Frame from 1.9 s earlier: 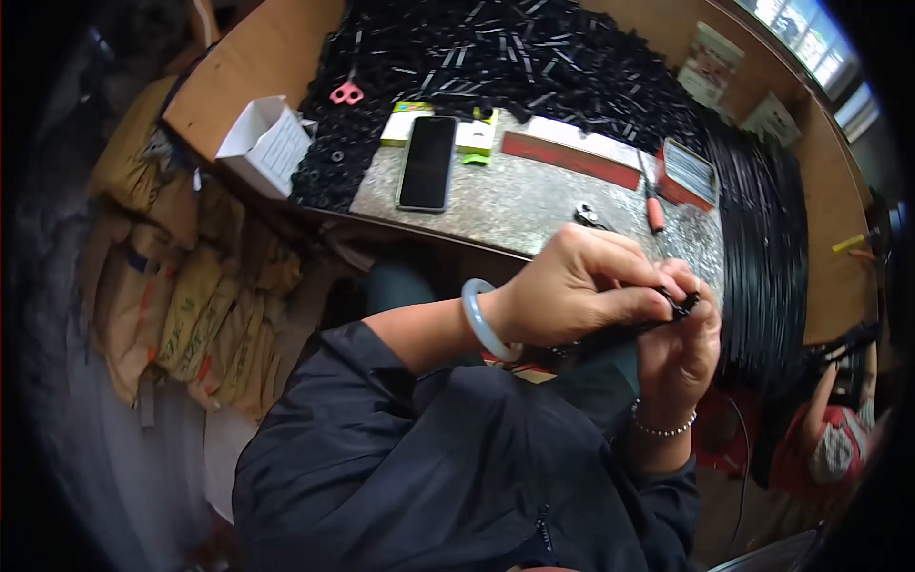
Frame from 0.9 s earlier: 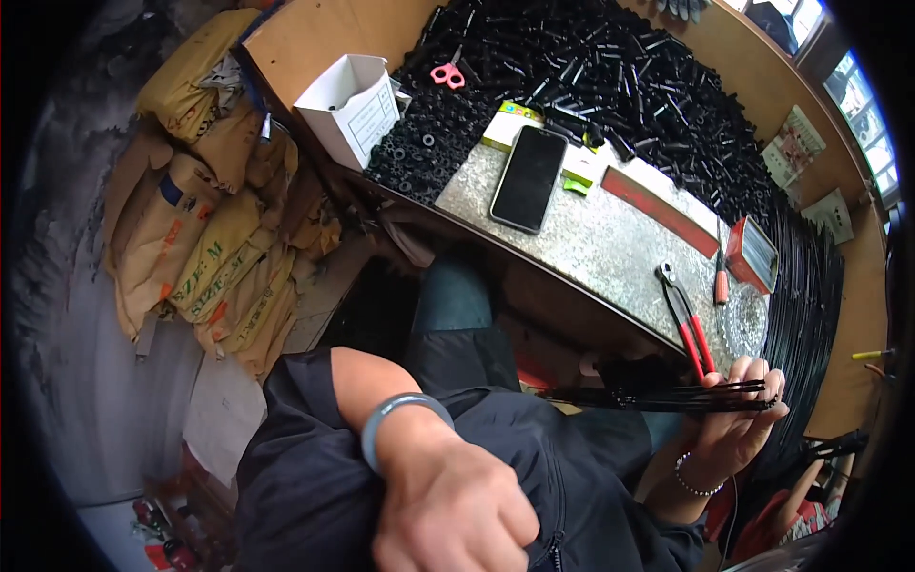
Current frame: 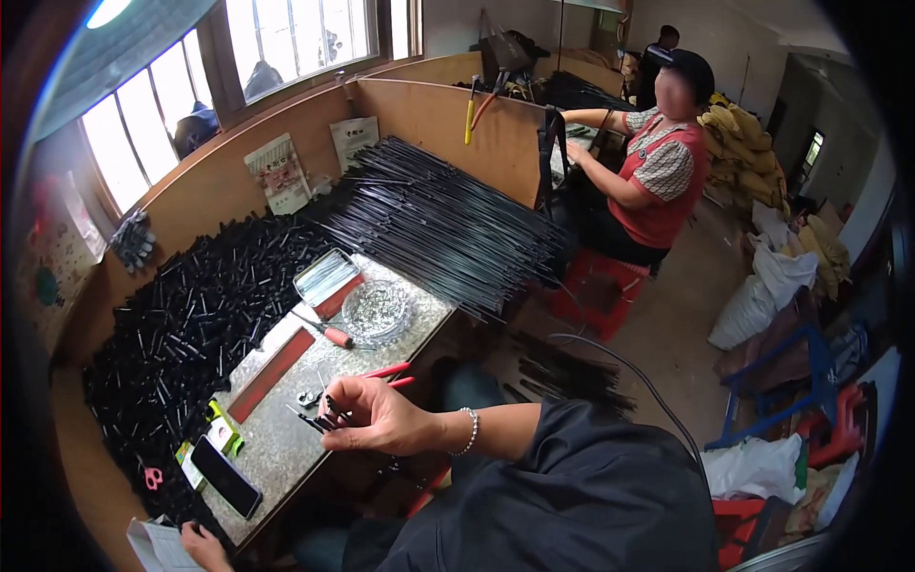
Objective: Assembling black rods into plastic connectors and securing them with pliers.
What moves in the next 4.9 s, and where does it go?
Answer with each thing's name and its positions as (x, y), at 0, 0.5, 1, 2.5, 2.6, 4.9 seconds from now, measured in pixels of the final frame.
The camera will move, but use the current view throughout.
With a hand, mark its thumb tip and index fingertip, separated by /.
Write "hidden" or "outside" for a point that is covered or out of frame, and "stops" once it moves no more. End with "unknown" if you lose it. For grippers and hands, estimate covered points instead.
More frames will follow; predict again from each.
bundle of black rods: (332, 425) (347, 464) (346, 477) (337, 478) (344, 483) hidden
black plastic ring connector: hidden (196, 464) (263, 400) (313, 435) (320, 439) (299, 477)
left hand: (198, 526)/(195, 523) (195, 477)/(182, 452) (249, 411)/(254, 374) (308, 462)/(285, 416) (313, 468)/(277, 391) (315, 455)/(286, 420)
right hand: (329, 446)/(328, 423) (332, 438)/(330, 428) (326, 447)/(321, 442) (332, 446)/(319, 447) (333, 447)/(318, 450) (312, 489)/(292, 452)

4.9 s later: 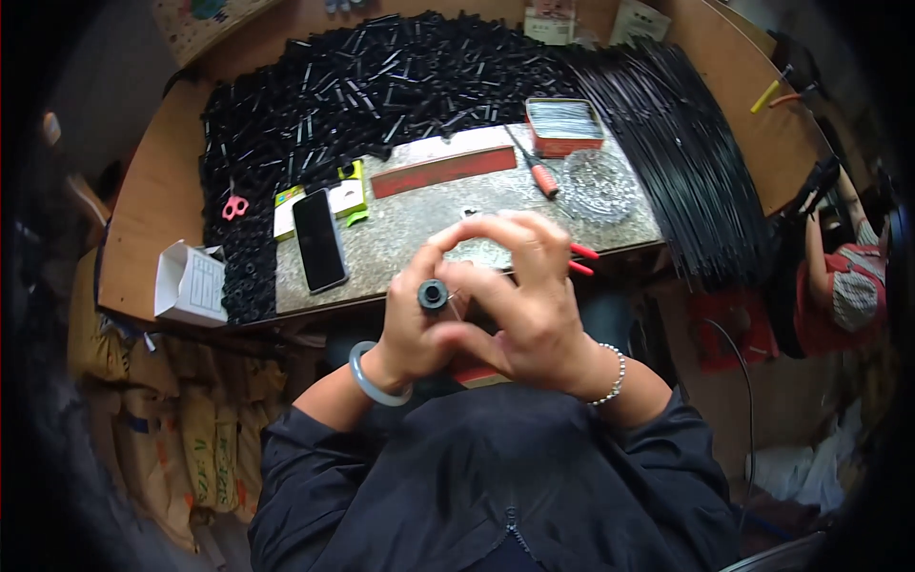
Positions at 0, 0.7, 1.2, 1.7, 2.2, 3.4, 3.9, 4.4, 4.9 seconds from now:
bundle of black rods: hidden (391, 282) (400, 270) hidden hidden (449, 326) hidden hidden hidden
black plastic ring connector: (433, 295) (386, 262) (397, 253) (413, 289) (430, 287) (413, 286) (442, 278) (451, 287) (449, 289)
red-handled pliers: (575, 257) (536, 229) (502, 263) (506, 305) (524, 345) (581, 180) (586, 188) (464, 388) (456, 388)
left hand: (479, 285)/(465, 223) (417, 236)/(433, 220) (424, 231)/(441, 212) (442, 261)/(465, 240) (458, 263)/(482, 242) (456, 263)/(476, 245) (477, 256)/(493, 230) (492, 281)/(497, 236) (495, 287)/(494, 239)
right hand: (442, 319)/(458, 266) (554, 266)/(559, 253) (553, 295)/(566, 277) (552, 349)/(533, 302) (555, 413)/(530, 364) (605, 196)/(619, 189) (590, 196)/(588, 188) (473, 307)/(466, 283) (467, 320)/(462, 286)

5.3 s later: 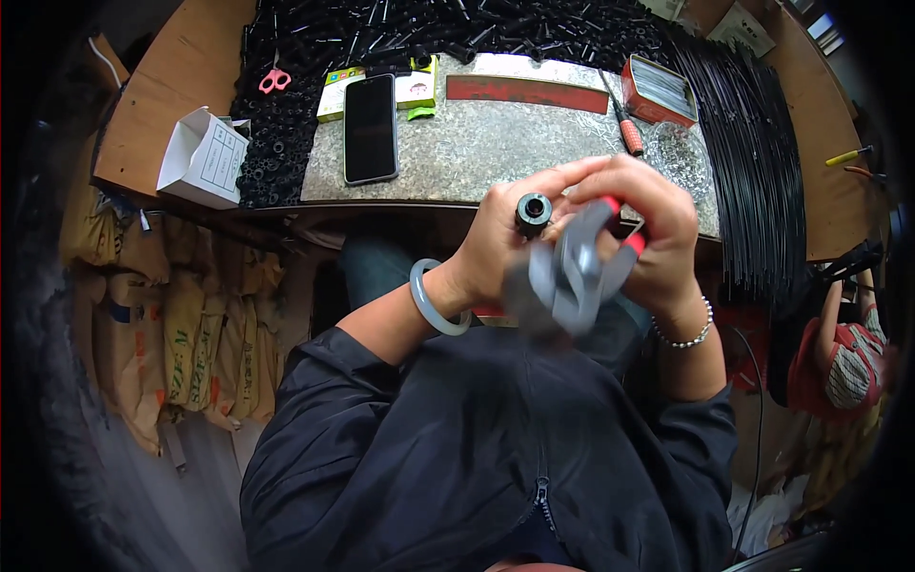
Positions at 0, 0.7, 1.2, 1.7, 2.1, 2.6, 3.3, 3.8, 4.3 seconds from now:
bundle of black rods: hidden (490, 195) (484, 197) (530, 207) (555, 213) (282, 217) (339, 342) hidden hidden
black plastic ring connector: (533, 210) (489, 170) (482, 171) (511, 184) (596, 163) (290, 143) hidden hidden hidden
red-handled pliers: (579, 265) (594, 224) (586, 236) (607, 238) (609, 189) (597, 165) (604, 182) stops
left hand: (589, 233)/(600, 168) (541, 162)/(562, 127) (542, 156)/(569, 140) (570, 189)/(598, 168) (551, 263)/(543, 211) (308, 220)/(262, 174) (359, 359)/(337, 342) (465, 287)/(468, 280) (487, 261)/(487, 252)
right hand: (561, 225)/(578, 195) (632, 281)/(617, 252) (614, 283)/(602, 265) (649, 301)/(644, 265) (630, 217)/(636, 184) (597, 218)/(601, 193) (601, 220)/(601, 201) (764, 197)/(776, 197) (772, 180)/(778, 180)

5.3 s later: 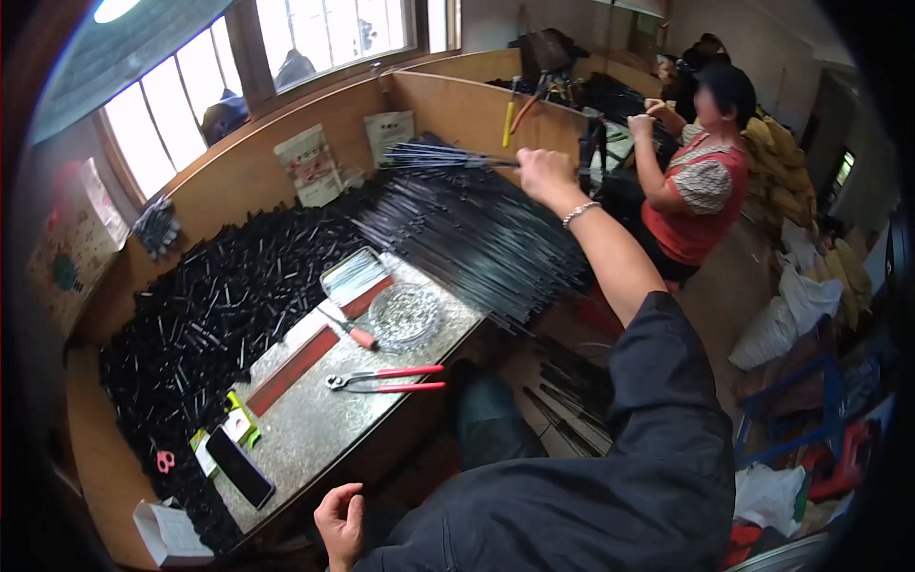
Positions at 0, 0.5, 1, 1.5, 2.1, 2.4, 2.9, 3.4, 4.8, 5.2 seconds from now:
bundle of black rods: (493, 160) (509, 134) (316, 196) (221, 377) (222, 386) (220, 413) (194, 404) (196, 397) (239, 448) (243, 419)
single black rod: hidden hidden hidden hidden hidden hidden hidden hidden (507, 183) (442, 150)
left hand: (358, 492)/(362, 484) (363, 490)/(362, 483) (347, 357)/(240, 305) (244, 357)/(228, 334) (251, 389)/(239, 347) (204, 389)/(193, 356) (174, 393)/(147, 357) (201, 384)/(187, 354) (197, 422)/(192, 388) (235, 389)/(223, 357)
right hand: (526, 175)/(533, 172) (551, 139)/(566, 133) (417, 249)/(436, 250) (315, 420)/(299, 401) (325, 423)/(310, 425) (342, 439)/(347, 449) (479, 257)/(478, 269) (417, 339)/(413, 346) (548, 205)/(553, 205) (546, 172)/(550, 168)

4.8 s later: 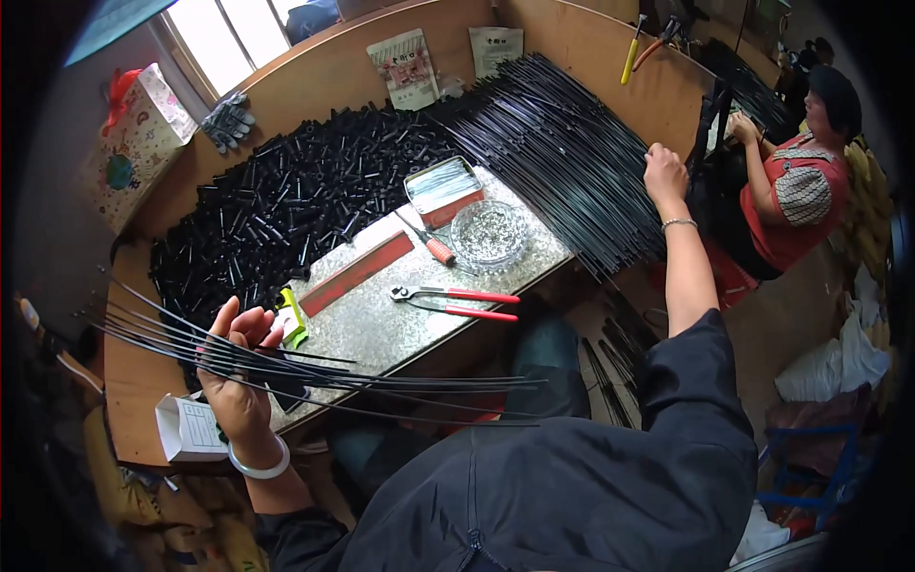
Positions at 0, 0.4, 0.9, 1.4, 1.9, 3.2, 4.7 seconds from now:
bundle of black rods: (272, 365) (281, 333) (271, 311) (346, 255) (374, 327) (396, 349) (401, 358)
single black rod: (608, 122) (548, 68) hidden hidden hidden hidden hidden
thin metal wire: hidden hidden hidden hidden hidden (438, 189) (370, 249)
left hand: (229, 335)/(230, 297) (276, 301)/(270, 264) (295, 307)/(282, 274) (353, 326)/(356, 313) (344, 296)/(340, 261) (411, 369)/(436, 348) (408, 367)/(437, 347)
right hand: (648, 155)/(652, 156) (661, 116)/(665, 113) (511, 324)/(487, 293) (455, 357)/(459, 369) (456, 375)/(452, 370) (442, 189)/(444, 184) (371, 243)/(378, 239)

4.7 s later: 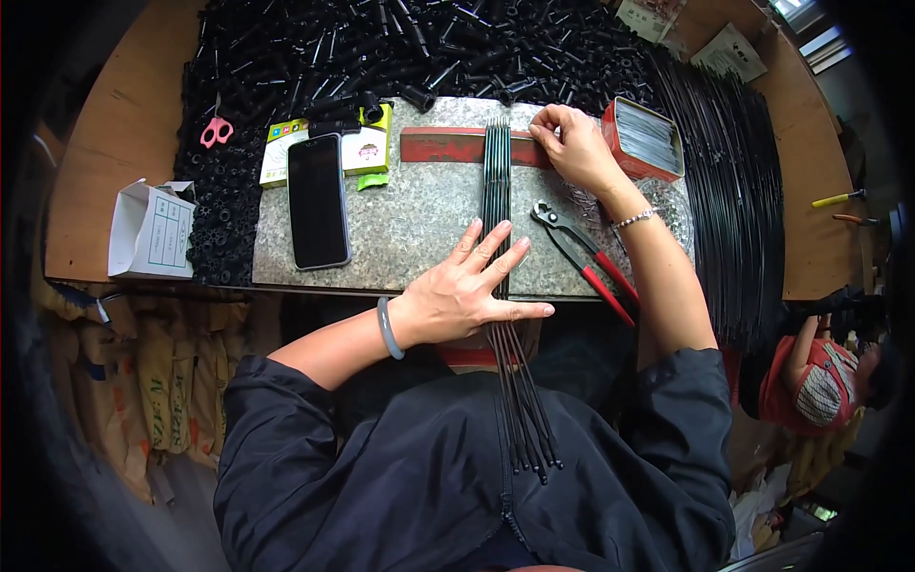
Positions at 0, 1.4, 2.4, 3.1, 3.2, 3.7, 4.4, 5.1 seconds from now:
thin metal wire: (526, 132) (515, 131) (514, 131) (511, 132) (510, 132) (507, 131) (503, 116) (519, 133)
right hand: (535, 127)/(542, 128) (521, 124)/(526, 125) (521, 122)/(526, 125) (517, 126)/(521, 128) (516, 125)/(521, 127) (514, 124)/(518, 126) (508, 110)/(512, 106) (525, 122)/(531, 126)

